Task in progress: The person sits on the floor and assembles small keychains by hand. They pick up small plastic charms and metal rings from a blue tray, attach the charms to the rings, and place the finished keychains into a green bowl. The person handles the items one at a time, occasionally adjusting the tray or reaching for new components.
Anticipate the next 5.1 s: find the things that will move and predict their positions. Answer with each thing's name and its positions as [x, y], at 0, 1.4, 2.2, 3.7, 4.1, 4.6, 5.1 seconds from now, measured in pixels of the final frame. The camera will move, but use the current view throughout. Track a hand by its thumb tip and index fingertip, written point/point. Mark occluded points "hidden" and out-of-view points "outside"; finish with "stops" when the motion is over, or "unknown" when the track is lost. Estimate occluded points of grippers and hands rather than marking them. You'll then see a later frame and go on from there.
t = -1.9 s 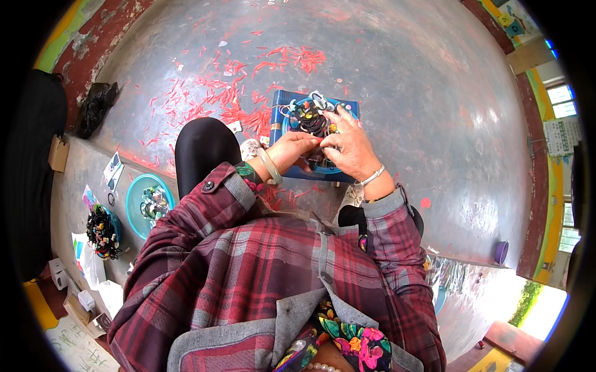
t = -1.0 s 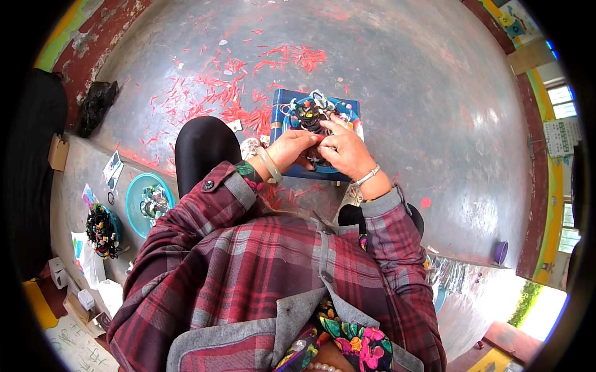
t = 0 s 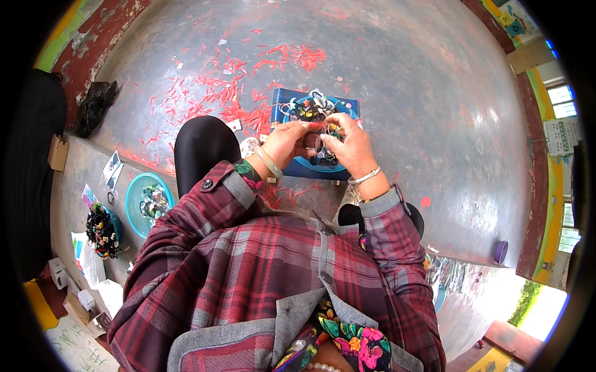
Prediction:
clear packet with dark hair tie: [315, 139] [317, 139] [322, 136] [316, 136] [316, 114] [332, 100] [338, 114]
thin red peel-off strip: [316, 125] hidden [324, 123] [316, 122] [315, 92] [330, 77] [341, 102]
left hand: [307, 124]/[320, 128] [308, 133]/[316, 135] [314, 132]/[318, 131] [307, 123]/[316, 127] [303, 96]/[311, 98] [320, 78]/[327, 80] [335, 100]/[343, 104]
right hand: [325, 137]/[328, 125] [325, 136]/[324, 138] [330, 131]/[329, 131] [326, 130]/[325, 128] [327, 122]/[320, 119] [341, 119]/[339, 116] [351, 111]/[349, 112]

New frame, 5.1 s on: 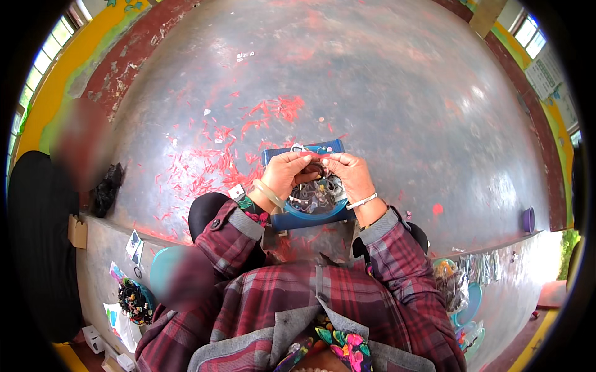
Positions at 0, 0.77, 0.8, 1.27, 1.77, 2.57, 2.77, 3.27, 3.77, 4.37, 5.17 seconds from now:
left hand: [307, 156]/[315, 157] [311, 162]/[320, 163] [313, 164]/[322, 165] [313, 167]/[323, 165] [315, 175]/[321, 165] [314, 179]/[315, 179] stops
right hand: [325, 161]/[324, 161] [324, 168]/[323, 160] [322, 170]/[321, 162] [326, 166]/[327, 159] [322, 171]/[322, 165] [321, 176]/[321, 173] [321, 176]/[322, 174] [322, 177]/[322, 174] [321, 177]/[322, 174] [322, 173]/[326, 174] [322, 173]/[322, 168]

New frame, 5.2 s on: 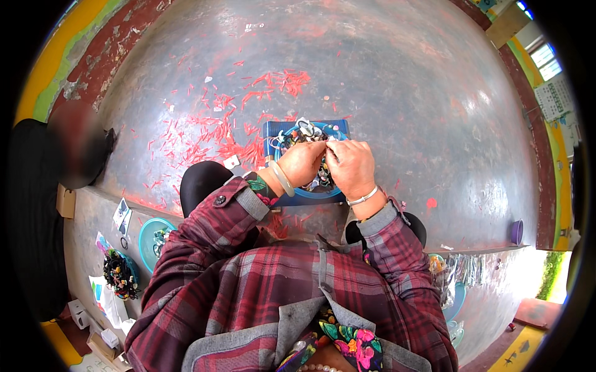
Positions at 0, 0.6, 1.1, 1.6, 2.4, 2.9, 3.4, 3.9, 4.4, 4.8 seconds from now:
thin red peel-off strip: hidden [331, 142] [387, 130] [394, 146] hidden hidden hidden hidden hidden hidden
left hand: [323, 154]/[323, 153] [325, 153]/[327, 149] [315, 134]/[327, 136] [313, 133]/[324, 135] [315, 136]/[326, 139] [315, 135]/[326, 138] [315, 128]/[327, 129] [320, 135]/[330, 134] [317, 132]/[329, 132] [314, 132]/[329, 131]
right hand: [330, 151]/[331, 145] [334, 147]/[337, 148] [392, 126]/[390, 127] [394, 138]/[399, 136] [407, 122]/[406, 133] [438, 127]/[435, 129] [346, 135]/[344, 130] [338, 140]/[336, 136] [342, 140]/[336, 134] [345, 143]/[338, 138]

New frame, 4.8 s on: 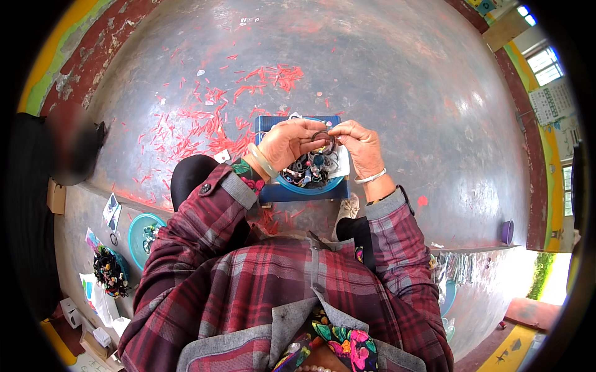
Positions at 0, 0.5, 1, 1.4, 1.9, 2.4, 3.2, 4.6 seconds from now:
clear packet with dark hair tie: [324, 141] [326, 141] [323, 139] [323, 139] [325, 141] [326, 145] [274, 112] hidden
left hand: [309, 127]/[323, 126] [314, 127]/[321, 128] [315, 127]/[322, 127] [313, 122]/[324, 126] [317, 130]/[320, 125] [315, 137]/[318, 136] [256, 115]/[261, 112] [162, 139]/[169, 132]
right hand: [339, 139]/[332, 134] [340, 138]/[331, 129] [331, 133]/[329, 130] [335, 130]/[333, 131] [335, 132]/[335, 133] [335, 135]/[336, 136] [352, 121]/[350, 124] [358, 122]/[356, 129]

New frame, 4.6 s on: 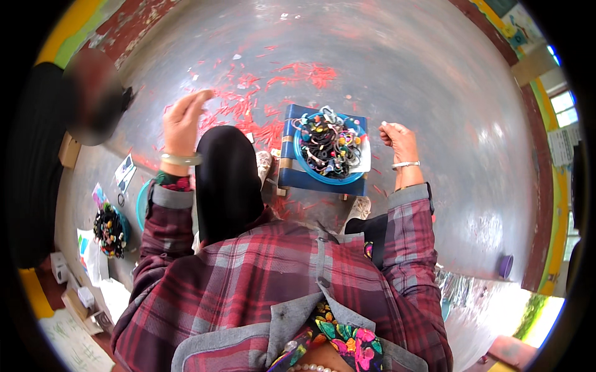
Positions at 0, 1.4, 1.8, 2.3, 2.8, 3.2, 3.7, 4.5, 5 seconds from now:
small clear plastic bag with red strip: hidden [366, 145] [365, 141] [363, 127] [338, 122] [341, 130] [339, 123] stops
left hand: [201, 98]/[208, 95] [321, 120]/[322, 117] [321, 121]/[321, 119] [328, 124]/[326, 125] [330, 118]/[336, 123] [337, 129]/[341, 135] [332, 123]/[337, 127] [335, 127]/[339, 130] [334, 125]/[332, 130]
right hand: [385, 123]/[381, 129] [372, 154]/[373, 154] [378, 151]/[378, 151] [373, 130]/[372, 134] [347, 141]/[346, 143] [353, 131]/[349, 130] [344, 137]/[341, 137] [344, 139]/[344, 138] [345, 135]/[342, 131]

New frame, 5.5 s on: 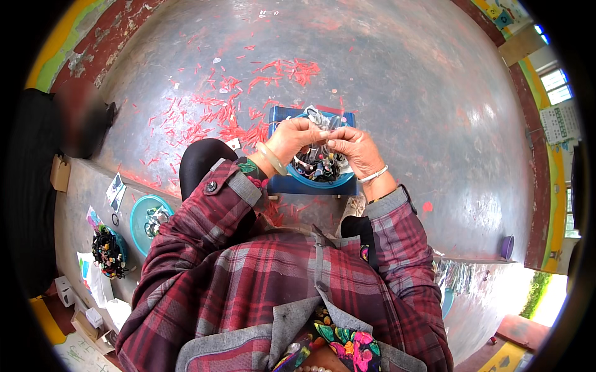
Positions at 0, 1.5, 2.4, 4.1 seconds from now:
left hand: [323, 132]/[318, 137] [319, 130]/[329, 133] [323, 130]/[330, 132] [317, 128]/[323, 127]
right hand: [331, 142]/[330, 139] [333, 132]/[342, 127] [331, 137]/[335, 137] [346, 133]/[339, 131]

